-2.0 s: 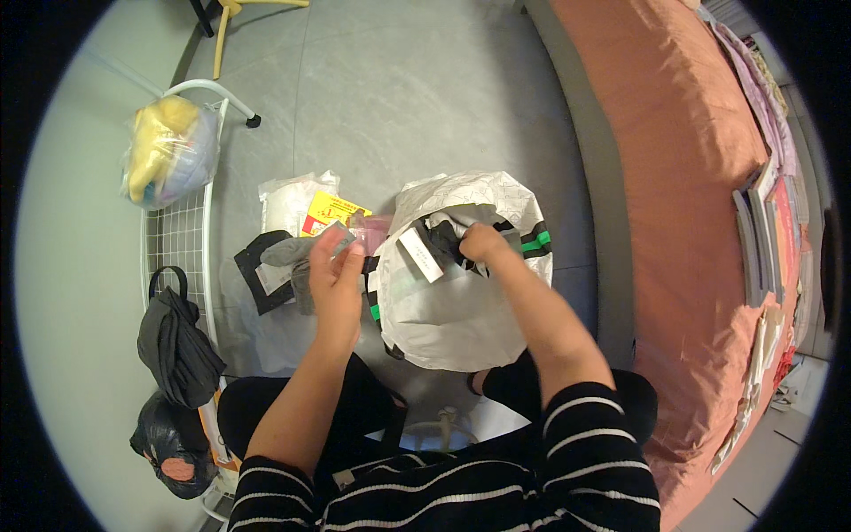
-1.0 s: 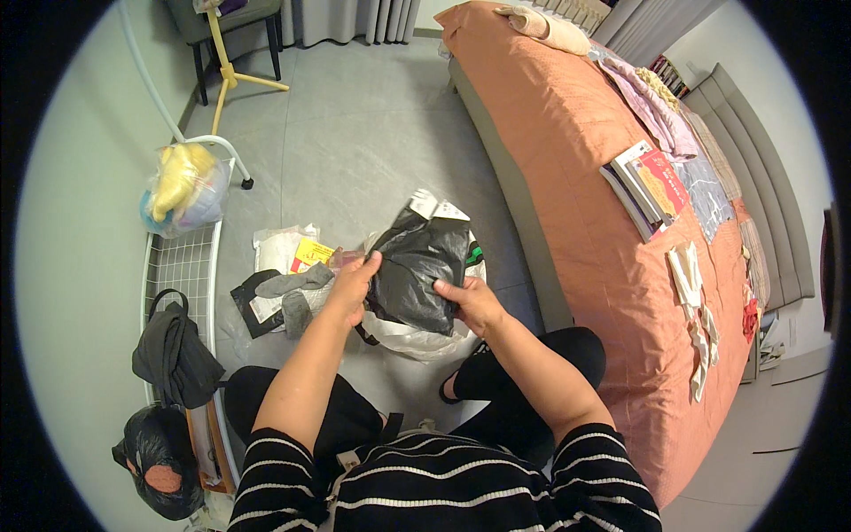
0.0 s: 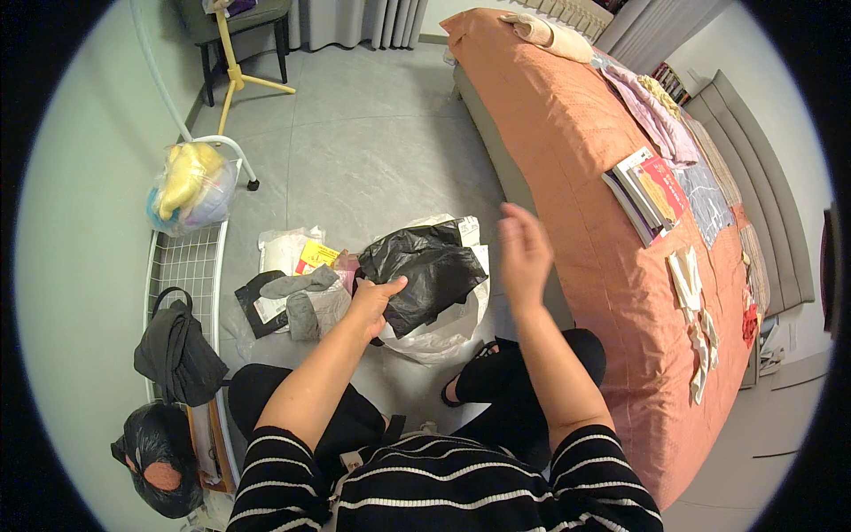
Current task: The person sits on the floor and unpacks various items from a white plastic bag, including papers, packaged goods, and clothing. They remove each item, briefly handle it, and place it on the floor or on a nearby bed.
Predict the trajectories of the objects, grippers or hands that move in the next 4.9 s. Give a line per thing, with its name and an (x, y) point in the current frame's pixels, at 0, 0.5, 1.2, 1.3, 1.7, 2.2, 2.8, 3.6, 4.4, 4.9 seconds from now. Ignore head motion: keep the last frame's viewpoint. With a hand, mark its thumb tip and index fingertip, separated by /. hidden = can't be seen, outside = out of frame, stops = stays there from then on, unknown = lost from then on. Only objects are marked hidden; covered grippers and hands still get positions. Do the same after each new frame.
black plastic mailer bag: (423, 273) (410, 275) (564, 159) (631, 135) (659, 177) stops
small white and orange cardboard box: (392, 279) (392, 279) (392, 279) (392, 279) (392, 279) (393, 280) (400, 275) (441, 316) (444, 330) (446, 325)
left hand: (406, 279)/(404, 268) (407, 273)/(411, 266) (396, 269)/(407, 271) (400, 270)/(409, 273) (392, 281)/(384, 280) (377, 282)/(371, 285) (421, 288)/(384, 263) (431, 326)/(435, 285) (438, 344)/(428, 298) (434, 332)/(431, 290)
right hand: (493, 233)/(498, 215) (444, 265)/(456, 246) (575, 204)/(569, 189) (635, 184)/(632, 168) (569, 179)/(566, 171) (394, 304)/(407, 291) (414, 324)/(420, 296) (455, 322)/(465, 314) (471, 325)/(455, 302) (471, 330)/(465, 309)

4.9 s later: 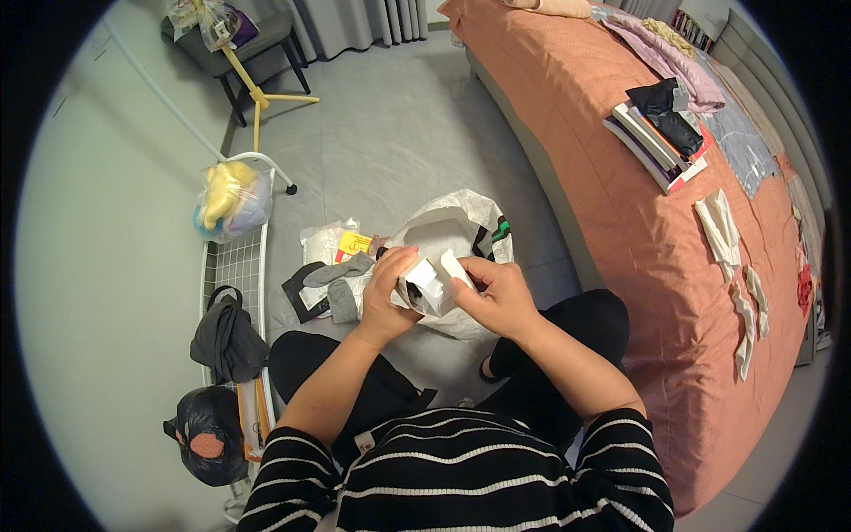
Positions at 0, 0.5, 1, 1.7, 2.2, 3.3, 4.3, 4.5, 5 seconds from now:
small white and orange cardboard box: (425, 286) (429, 277) (398, 276) (396, 266) (404, 266) (479, 257) (516, 269) (507, 274) (446, 266)
white plastic packaging tray: hidden (454, 271) (444, 271) (448, 252) (458, 256) (527, 222) (568, 251) (556, 281) (565, 281)
small coiled black cable: hidden hidden (450, 265) (450, 265) (453, 262) (665, 202) (724, 302) (724, 291) (724, 291)
left hand: (432, 298)/(415, 255) (411, 296)/(421, 254) (392, 301)/(395, 250) (391, 293)/(390, 237) (395, 291)/(399, 238) (479, 283)/(464, 217) (510, 292)/(508, 223) (502, 297)/(498, 231) (451, 281)/(418, 235)
right hand: (450, 290)/(449, 271) (448, 276)/(462, 245) (466, 264)/(460, 247) (471, 265)/(474, 237) (464, 268)/(464, 254) (667, 227)/(671, 226) (719, 293)/(726, 285) (595, 324)/(644, 250) (568, 301)/(599, 286)

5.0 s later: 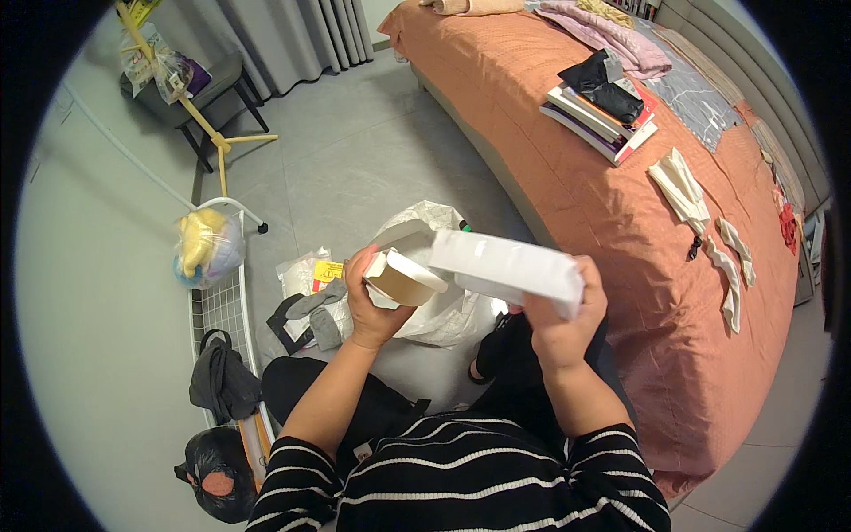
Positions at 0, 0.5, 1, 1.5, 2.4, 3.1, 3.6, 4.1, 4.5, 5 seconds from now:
small white and orange cardboard box: (399, 277) (386, 275) (402, 266) (401, 272) (419, 286) (421, 298) (423, 302) (427, 325) (420, 322) (418, 324)
white plastic packaging tray: (508, 270) (473, 288) (491, 247) (461, 247) (466, 248) (461, 256) (459, 258) (441, 270) (434, 267) (431, 271)
small white foam wrapper: hidden hidden hidden hidden (453, 257) (460, 256) (464, 255) (478, 246) (502, 235) (492, 244)
left hand: (413, 290)/(369, 252) (409, 291)/(360, 254) (413, 285)/(379, 244) (406, 296)/(378, 243) (416, 316)/(406, 251) (424, 327)/(405, 265) (430, 327)/(405, 267) (441, 340)/(434, 286) (430, 336)/(420, 288) (429, 340)/(417, 290)
right hand: (515, 289)/(544, 268) (491, 309)/(501, 296) (501, 249)/(503, 235) (480, 250)/(483, 241) (475, 250)/(474, 246) (452, 270)/(481, 223) (456, 267)/(465, 256) (471, 242)/(463, 241) (508, 222)/(490, 224) (475, 249)/(470, 256)

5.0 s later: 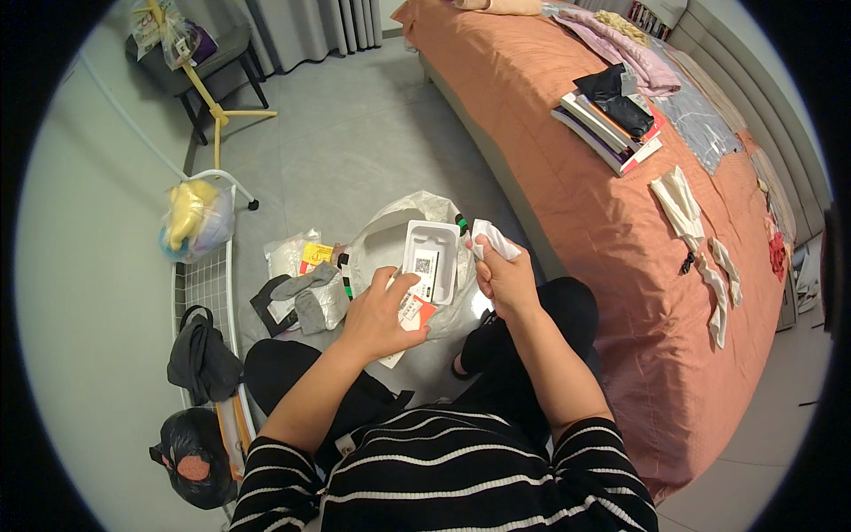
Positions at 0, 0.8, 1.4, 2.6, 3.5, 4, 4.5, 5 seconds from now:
small white and orange cardboard box: (412, 314) (420, 320) (426, 312) (428, 334) (410, 243) (402, 285) (390, 256) hidden
small white foam wrapper: (495, 239) (440, 268) (438, 244) hidden hidden hidden hidden hidden
bunch of white and black mailers with a grey sock: (298, 281) (298, 281) (298, 281) (298, 281) (298, 281) (304, 290) (308, 289) (281, 287)
left hand: (423, 331)/(415, 280) (428, 340)/(414, 263) (431, 330)/(402, 250) (426, 353)/(422, 280) (342, 260)/(300, 232) (309, 310)/(311, 327) (315, 313)/(319, 319) (286, 323)/(287, 317)
right hand: (477, 242)/(471, 250) (445, 275)/(456, 236) (451, 248)/(458, 233) (437, 319)/(433, 315) (412, 240)/(421, 234) (400, 279)/(402, 277) (384, 274)/(388, 271) (362, 263)/(370, 261)

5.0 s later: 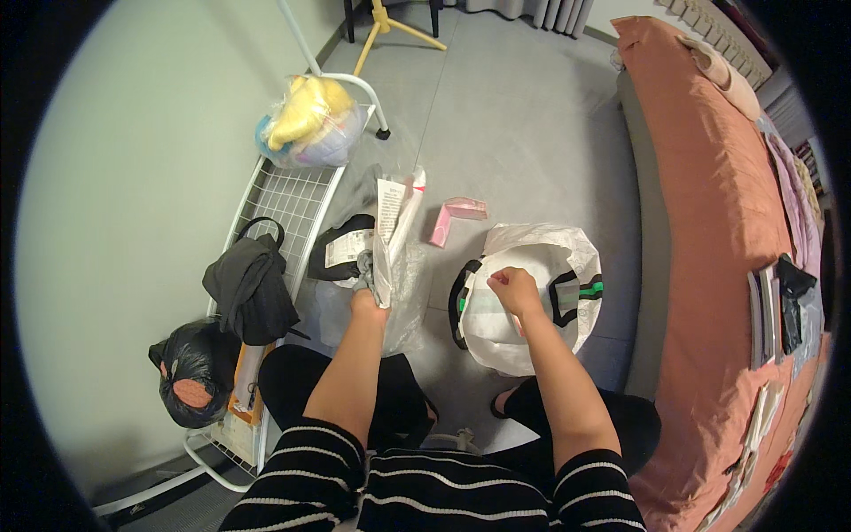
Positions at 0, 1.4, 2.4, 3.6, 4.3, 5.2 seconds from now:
white woven tote bag with black and green handles: (529, 299) (529, 299) (529, 299) (529, 299) (517, 304) (493, 302)
bunch of white and black mailers with a grey sock: (379, 242) (487, 328) hidden hidden hidden hidden
pack of pink face masks: (455, 218) (435, 217) (538, 294) (468, 338) stops
clear plastic bag: (392, 299) (392, 299) (392, 299) (386, 227) (501, 309) (380, 253)
left hand: (366, 285)/(369, 277) (422, 216)/(422, 208) (519, 282)/(519, 269) (382, 258)/(382, 251) (449, 285)/(450, 275) (443, 271)/(434, 267)
right hand: (489, 280)/(495, 279) (473, 324)/(524, 312) (493, 328)/(520, 299) (463, 297)/(492, 255) (498, 346)/(493, 334) (562, 334)/(579, 301)

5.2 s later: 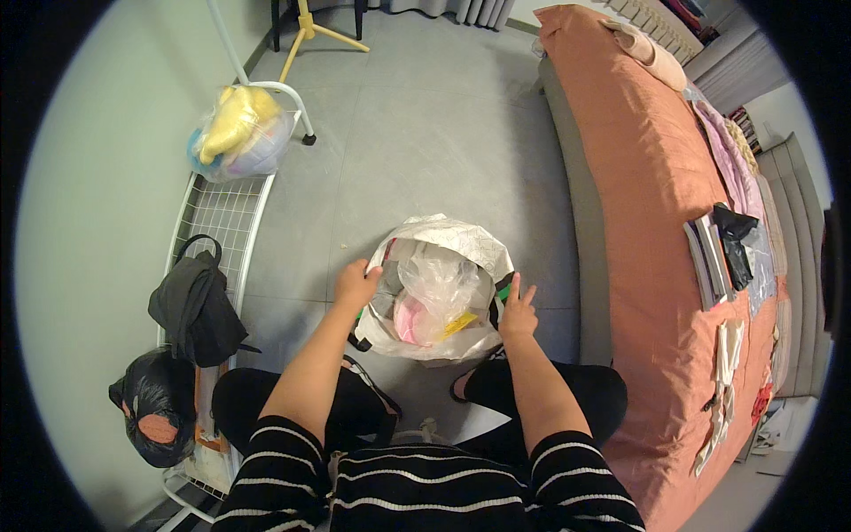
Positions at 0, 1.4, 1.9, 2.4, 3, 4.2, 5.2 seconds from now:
white woven tote bag with black and green handles: (432, 290) (367, 248) (330, 264) (322, 265) (311, 272) (300, 374) (300, 374)
dark grey garment: (197, 309) (197, 309) (194, 311) (159, 281) (176, 311) (50, 235) (706, 447)
left hand: (379, 266)/(370, 263) (329, 215)/(317, 194) (206, 320)/(166, 297) (139, 305)/(123, 282) (185, 369)/(154, 352) unknown
right hand: (506, 310)/(518, 276) (451, 249)/(447, 246) (369, 278)/(386, 245) (342, 292)/(350, 266) (333, 305)/(334, 281) unknown

